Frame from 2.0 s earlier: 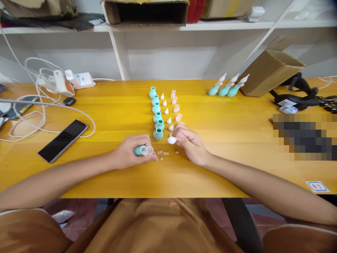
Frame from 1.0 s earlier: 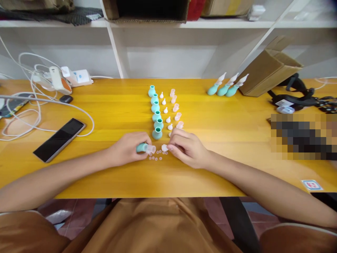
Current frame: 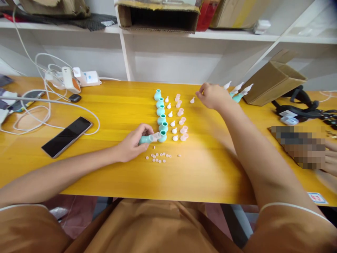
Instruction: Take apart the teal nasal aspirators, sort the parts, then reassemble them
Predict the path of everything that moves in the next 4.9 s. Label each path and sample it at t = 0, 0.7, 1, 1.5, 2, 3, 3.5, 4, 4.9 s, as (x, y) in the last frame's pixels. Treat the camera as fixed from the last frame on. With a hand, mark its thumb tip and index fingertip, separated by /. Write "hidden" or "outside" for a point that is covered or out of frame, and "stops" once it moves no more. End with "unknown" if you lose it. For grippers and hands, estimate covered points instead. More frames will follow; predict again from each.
teal aspirator bulb: (144, 140) (149, 142) (147, 137) (148, 136) (149, 137) (149, 129) (149, 127) (148, 130) (204, 94)
clear aspirator tube: (154, 137) (156, 135) (153, 128) (154, 129) (157, 130) (207, 81) hidden hidden (192, 96)
white aspirator tip: (193, 100) (193, 101) (193, 101) (185, 98) stops
left hand: (150, 144)/(151, 135) (154, 149)/(148, 134) (151, 141)/(146, 129) (153, 140)/(148, 129) (155, 142)/(149, 130) (153, 137)/(143, 125) (153, 133)/(145, 122) (156, 141)/(144, 122) (150, 138)/(148, 137)
right hand: (195, 94)/(198, 95) (162, 106)/(171, 114) (192, 101)/(194, 89) (191, 101)/(186, 93) (193, 88)/(189, 89) (209, 49)/(211, 84) (187, 93)/(194, 97) (167, 96)/(170, 100) (199, 88)/(207, 92)

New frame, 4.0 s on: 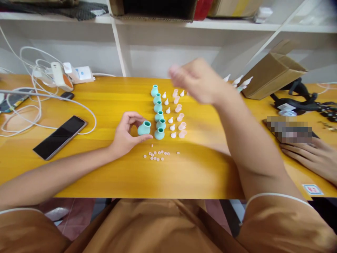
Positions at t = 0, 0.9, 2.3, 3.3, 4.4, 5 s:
teal aspirator bulb: (144, 129) (202, 88) stops
teal aspirator bulb: (219, 90) (219, 90) (219, 90) (187, 109) (151, 149) (152, 149)
clear aspirator tube: hidden hidden hidden (211, 89) (158, 150) (158, 151)
white aspirator tip: (226, 79) hidden hidden hidden (164, 151) (163, 151)
left hand: (153, 139)/(140, 120) (148, 136)/(145, 135) (146, 136)/(145, 136) (149, 142)/(143, 122) (162, 157)/(155, 149) (159, 157)/(155, 149)
right hand: (164, 92)/(167, 96) (197, 83)/(206, 86) (226, 69)/(225, 75) (210, 55)/(220, 97) (166, 152)/(171, 156) (163, 154)/(169, 155)

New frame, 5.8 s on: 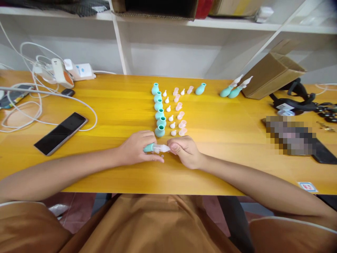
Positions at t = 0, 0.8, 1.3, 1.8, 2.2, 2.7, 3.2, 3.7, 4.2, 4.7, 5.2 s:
teal aspirator bulb: (149, 148) (143, 144) (147, 147) (148, 148) (148, 147) (149, 146) (146, 139) (144, 145) (145, 151) (145, 152) (149, 155)
clear aspirator tube: (157, 148) (145, 144) (153, 151) (155, 152) (156, 150) (156, 148) (155, 139) (152, 146) hidden hidden hidden
white aspirator tip: (165, 148) (164, 151) (178, 138) (216, 80) (188, 97) (185, 99) stops
left hand: (165, 163)/(152, 151) (163, 155)/(150, 151) (158, 150)/(153, 151) (155, 149)/(154, 150) (156, 149)/(153, 149) (155, 147)/(154, 147) (153, 141)/(150, 135) (154, 156)/(148, 143) (158, 157)/(151, 145) (158, 161)/(156, 147) (161, 165)/(162, 151)
right hand: (170, 145)/(176, 155) (168, 151)/(171, 156) (182, 133)/(186, 145) (224, 70)/(222, 82) (188, 91)/(191, 96) (183, 93)/(187, 98) (194, 79)/(188, 98) (137, 154)/(155, 149) (156, 144)/(161, 154) (187, 73)/(192, 88) (189, 91)/(192, 94)

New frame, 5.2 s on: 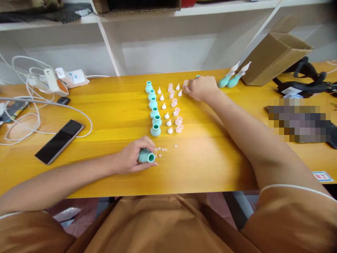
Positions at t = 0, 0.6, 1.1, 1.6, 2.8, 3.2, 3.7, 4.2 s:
teal aspirator bulb: (146, 156) (146, 150) (147, 152) (147, 152) (148, 152) (148, 152) (147, 149) (149, 137)
clear aspirator tube: hidden (188, 98) (188, 95) (188, 91) stops
left hand: (157, 166)/(155, 153) (156, 160)/(150, 144) (156, 161)/(152, 146) (156, 161)/(154, 147) (155, 160)/(154, 149) (155, 160)/(154, 149) (153, 156)/(151, 142) (151, 150)/(143, 136)
right hand: (183, 86)/(188, 88) (185, 79)/(191, 82) (187, 98)/(188, 93) (190, 90)/(185, 90) (186, 94)/(184, 92) (189, 94)/(188, 89) (181, 73)/(188, 81) (153, 139)/(159, 134)

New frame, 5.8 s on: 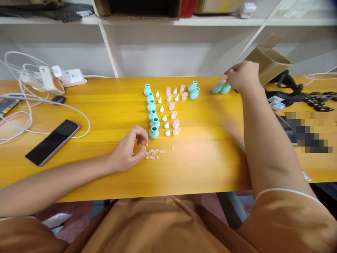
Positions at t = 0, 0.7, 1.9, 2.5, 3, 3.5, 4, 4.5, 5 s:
teal aspirator bulb: (217, 88) (135, 126) (145, 157) (145, 155) stops
clear aspirator tube: (224, 79) (143, 111) hidden (150, 154) (151, 154) (150, 152) (150, 154) stops
left hand: (144, 148)/(146, 140) (143, 134)/(137, 114) (152, 158)/(148, 157) (151, 156)/(147, 157) (152, 159)/(147, 160) (150, 158)/(147, 158) (150, 158)/(148, 158) (151, 159)/(148, 157) (150, 156)/(150, 156)
right hand: (230, 69)/(228, 74) (158, 98)/(149, 108) (148, 154)/(158, 163) (149, 150)/(156, 161) (151, 150)/(159, 161) (150, 150)/(157, 161) (150, 150)/(155, 161) (149, 150)/(157, 161) (149, 153)/(155, 161)

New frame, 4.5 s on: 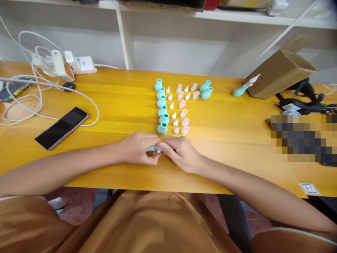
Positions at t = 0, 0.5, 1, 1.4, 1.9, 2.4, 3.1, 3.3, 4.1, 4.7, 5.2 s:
teal aspirator bulb: (151, 149) (150, 149) (150, 146) (152, 143) (151, 143) (153, 143) (154, 143) (154, 143) (153, 142) (154, 145) (147, 140)
clear aspirator tube: (157, 148) (156, 149) (156, 145) (157, 143) (156, 143) (158, 142) (158, 142) (157, 143) (158, 142) (159, 146) (157, 139)
left hand: (158, 154)/(155, 152) (158, 151)/(157, 151) (154, 148)/(156, 148) (154, 145)/(154, 146) (161, 146)/(154, 145) (160, 144)/(157, 144) (162, 145)/(158, 142) (162, 147)/(157, 142) (159, 146)/(158, 144) (162, 154)/(158, 149) (165, 151)/(160, 144)
right hand: (159, 144)/(164, 156) (158, 147)/(162, 156) (159, 144)/(163, 152) (158, 142)/(164, 149) (158, 142)/(165, 150) (160, 141)/(167, 148) (160, 142)/(167, 148) (159, 142)/(166, 148) (159, 142)/(166, 148) (165, 141)/(172, 153) (166, 142)/(165, 156)

